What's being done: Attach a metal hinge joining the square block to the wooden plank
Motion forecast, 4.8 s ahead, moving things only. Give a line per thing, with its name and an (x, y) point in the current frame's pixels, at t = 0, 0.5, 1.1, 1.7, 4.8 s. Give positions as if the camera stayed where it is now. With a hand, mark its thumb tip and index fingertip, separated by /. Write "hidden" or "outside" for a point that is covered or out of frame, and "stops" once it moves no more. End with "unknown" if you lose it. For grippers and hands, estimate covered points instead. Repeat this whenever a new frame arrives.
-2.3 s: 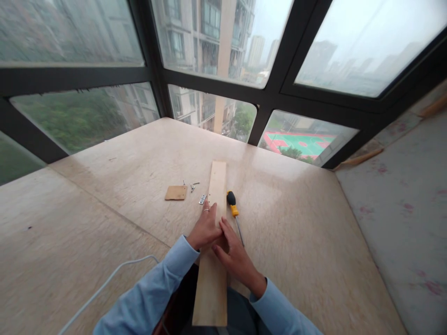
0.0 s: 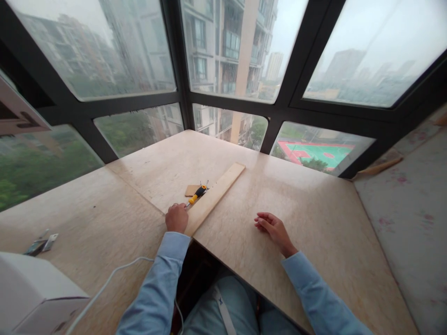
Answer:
left hand: (184, 207)/(186, 209) (236, 210)/(236, 204) (275, 226)/(275, 227) (275, 230)/(276, 231) (262, 226)/(264, 233)
right hand: (258, 218)/(258, 216) (348, 266)/(340, 263) (357, 272)/(345, 281) (352, 269)/(342, 279) (339, 285)/(315, 300)

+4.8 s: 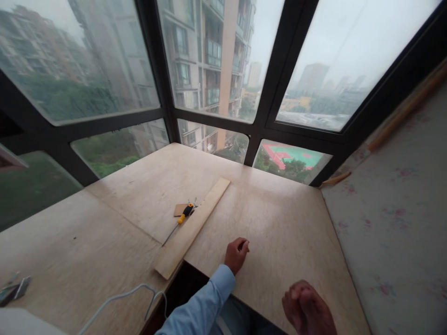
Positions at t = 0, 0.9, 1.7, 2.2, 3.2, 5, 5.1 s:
long wooden plank: (197, 221) (202, 214) (201, 217) (203, 214) (277, 214) (328, 276) (327, 277)
left hand: (247, 242)/(250, 248) (191, 249)/(181, 230) (188, 247)/(177, 226) (194, 245)/(184, 224) (269, 271)/(249, 245) (260, 284)/(261, 275) (260, 284)/(261, 275)
right hand: (303, 292)/(288, 306) (280, 265)/(281, 273) (279, 265)/(280, 272) (279, 265)/(280, 271) (283, 241)/(277, 236) (327, 276)/(327, 273) (324, 277)/(328, 273)

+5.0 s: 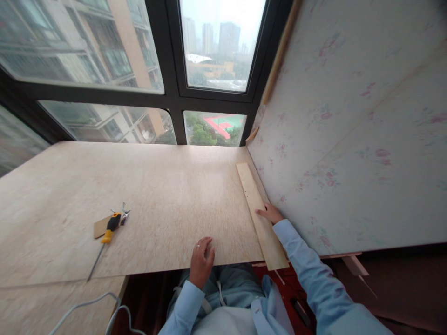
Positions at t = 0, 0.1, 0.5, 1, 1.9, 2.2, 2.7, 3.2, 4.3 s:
black and yellow screwdriver: (107, 237) (107, 237) (107, 237) (107, 237) (106, 241) (110, 238) (119, 232) (187, 223) (267, 207)
left hand: (211, 248)/(212, 240) (211, 248)/(212, 240) (211, 249)/(212, 241) (193, 245)/(195, 245) (115, 242)/(92, 239) (116, 240)/(110, 233) (119, 232)/(112, 229) (191, 224)/(185, 221) (217, 234)/(218, 227)
right hand: (256, 211)/(257, 209) (255, 213)/(258, 209) (256, 214)/(257, 208) (229, 225)/(240, 236) (206, 228)/(210, 235) (207, 227)/(212, 235) (205, 227)/(209, 237) (190, 222)/(193, 215) (258, 209)/(263, 205)

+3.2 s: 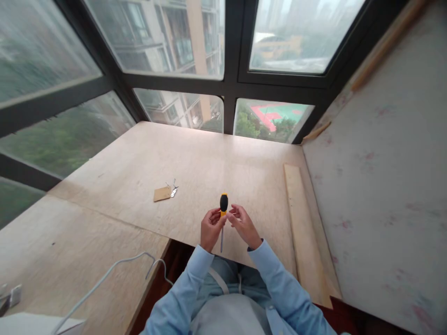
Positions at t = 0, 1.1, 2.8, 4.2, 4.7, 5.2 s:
black and yellow screwdriver: (223, 213) (317, 225) (309, 214) hidden (313, 220) (312, 221)
small metal hinge: (174, 193) (174, 193) (176, 192) (174, 193) (174, 193) (184, 192)
small square wooden block: (162, 194) (162, 194) (162, 194) (161, 201) (160, 202) (158, 203)
left hand: (227, 215)/(221, 210) (249, 232)/(251, 226) (178, 195)/(180, 192) (171, 203)/(158, 198) (176, 198)/(172, 193) (175, 194)/(177, 194)
right hand: (227, 214)/(230, 206) (303, 222)/(310, 220) (304, 212)/(303, 207) unknown

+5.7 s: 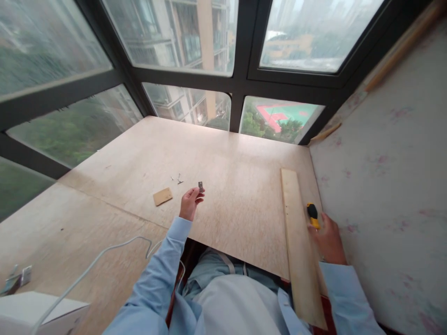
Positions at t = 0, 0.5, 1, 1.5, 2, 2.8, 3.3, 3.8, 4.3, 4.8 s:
small metal hinge: (200, 187) (264, 217) (269, 226) (265, 231) (263, 241) (266, 251) (284, 244) (292, 230) (289, 210) (287, 209)
left hand: (200, 188)/(201, 190) (262, 217)/(266, 220) (269, 226)/(268, 221) (265, 232)/(266, 229) (260, 239)/(262, 238) (268, 249)/(263, 247) (285, 245)/(280, 239) (291, 226)/(284, 222) (293, 209)/(285, 206) (287, 208)/(282, 206)
right hand: (307, 221)/(317, 212) (264, 228)/(268, 203) (266, 234)/(270, 212) (265, 243)/(266, 221) (267, 254)/(269, 232) (270, 261)/(273, 243) (283, 254)/(287, 235) (293, 237)/(295, 221) (291, 216)/(292, 202) (287, 213)/(284, 203)

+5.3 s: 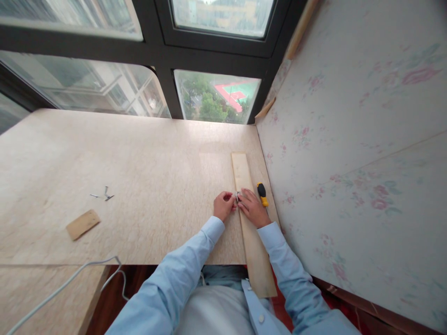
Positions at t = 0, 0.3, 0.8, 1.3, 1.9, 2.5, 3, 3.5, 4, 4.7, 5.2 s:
left hand: (236, 197)/(234, 196) (235, 200)/(236, 198) (233, 204)/(240, 199) (233, 204)/(239, 200) (233, 204)/(238, 200) (233, 206)/(239, 200) (232, 206)/(239, 201) (232, 207)/(239, 202) (232, 207)/(240, 203) (232, 207)/(240, 203) (218, 213)/(222, 208)
right hand: (240, 203)/(235, 196) (239, 208)/(240, 193) (238, 211)/(239, 197) (239, 210)/(240, 197) (238, 211)/(239, 198) (238, 211)/(240, 198) (238, 211)/(239, 198) (238, 211)/(239, 198) (238, 211)/(239, 198) (239, 211)/(240, 197) (238, 212)/(245, 196)

